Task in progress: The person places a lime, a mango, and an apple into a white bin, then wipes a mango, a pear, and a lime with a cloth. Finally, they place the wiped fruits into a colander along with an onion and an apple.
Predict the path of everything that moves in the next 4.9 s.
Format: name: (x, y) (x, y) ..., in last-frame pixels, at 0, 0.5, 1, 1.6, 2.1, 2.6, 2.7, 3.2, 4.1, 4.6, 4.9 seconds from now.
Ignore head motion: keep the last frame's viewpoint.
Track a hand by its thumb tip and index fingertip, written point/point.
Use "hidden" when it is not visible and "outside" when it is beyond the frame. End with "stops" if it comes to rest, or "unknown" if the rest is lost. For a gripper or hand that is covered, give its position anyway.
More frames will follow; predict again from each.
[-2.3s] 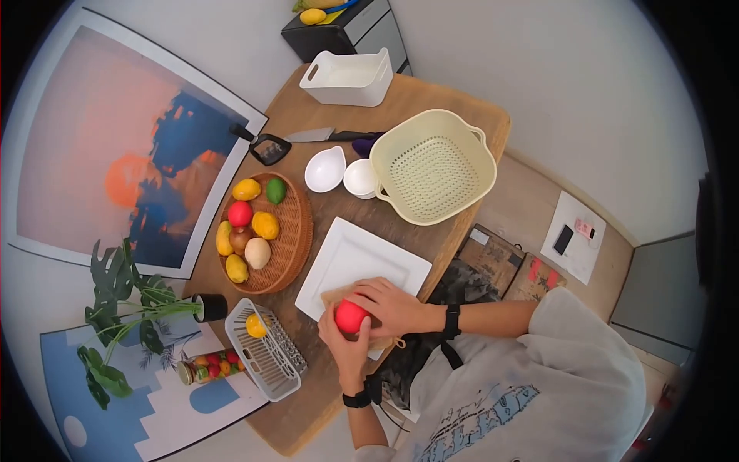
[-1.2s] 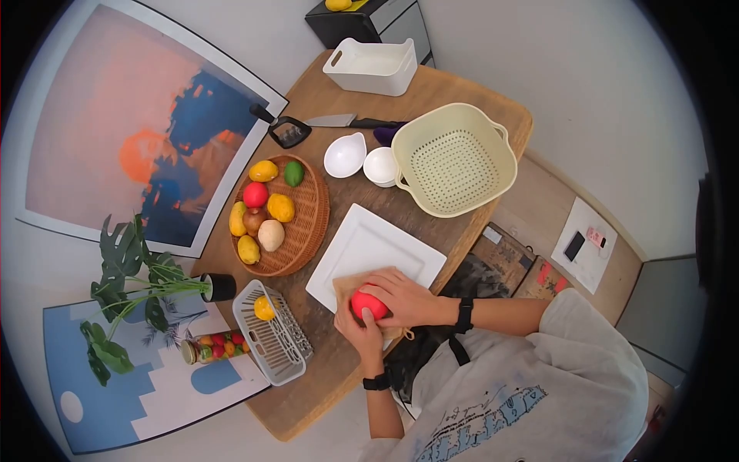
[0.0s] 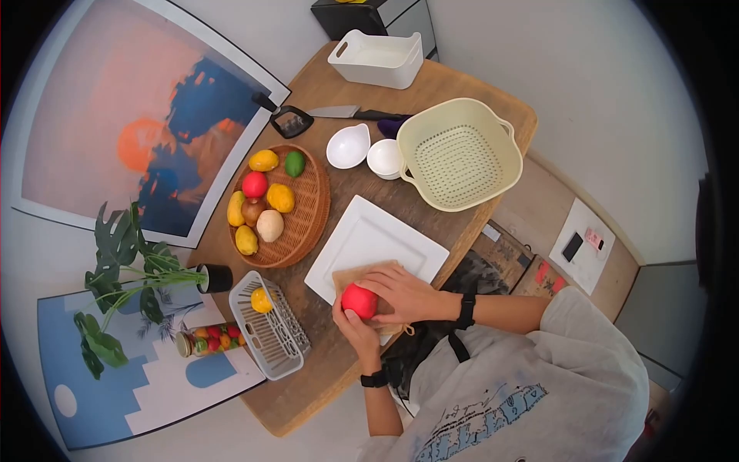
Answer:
red apple: (359, 301) (362, 302) (365, 299) (362, 297) (362, 296) (359, 289) (358, 290) (359, 296) (364, 299) (374, 293) (380, 278)
left hand: (349, 309)/(340, 295) (356, 303)/(342, 291) (358, 308)/(350, 295) (352, 310)/(340, 293) (370, 308)/(342, 292) (362, 305)/(336, 293) (365, 305)/(336, 294) (380, 303)/(337, 295) (356, 309)/(346, 292) (356, 315)/(340, 301) (326, 362)/(301, 357)
right hand: (374, 321)/(359, 284) (375, 321)/(359, 285) (376, 320)/(363, 282) (376, 317)/(361, 288) (375, 315)/(361, 283) (376, 313)/(363, 284) (377, 312)/(364, 285) (384, 310)/(369, 289) (373, 320)/(357, 286) (378, 319)/(364, 284) (371, 314)/(347, 275)

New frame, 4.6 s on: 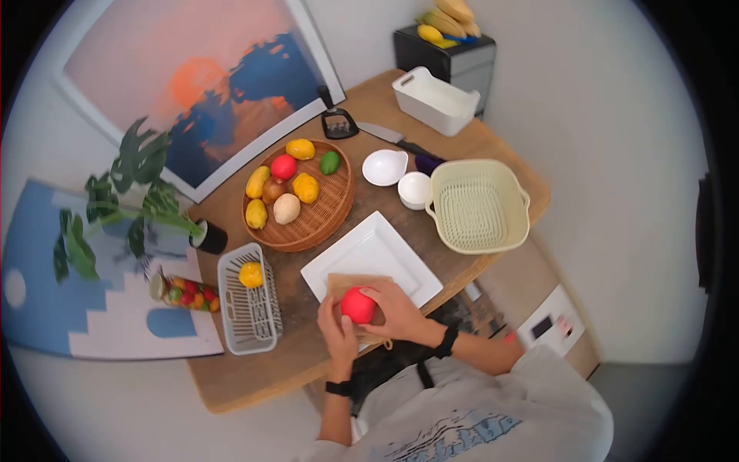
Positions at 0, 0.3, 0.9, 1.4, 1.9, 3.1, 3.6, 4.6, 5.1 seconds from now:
red apple: (357, 306) (367, 294) (301, 203) stops
yellow mango: (251, 275) (251, 275) (251, 275) (249, 273) hidden (350, 306) (353, 302) (358, 303) (361, 305)
left hand: (344, 316)/(331, 299) (303, 350)/(279, 338) (263, 296)/(248, 270) (255, 287)/(249, 266) (261, 294)/(254, 280) (368, 310)/(343, 293) (369, 311)/(339, 294) (372, 314)/(343, 293) (375, 314)/(346, 295)
right hand: (362, 326)/(363, 289) (360, 318)/(354, 274) (442, 309)/(444, 287) (413, 342)/(410, 323) (417, 342)/(415, 325) (364, 316)/(353, 292) (365, 310)/(358, 282) (367, 307)/(363, 282) (370, 303)/(368, 282)

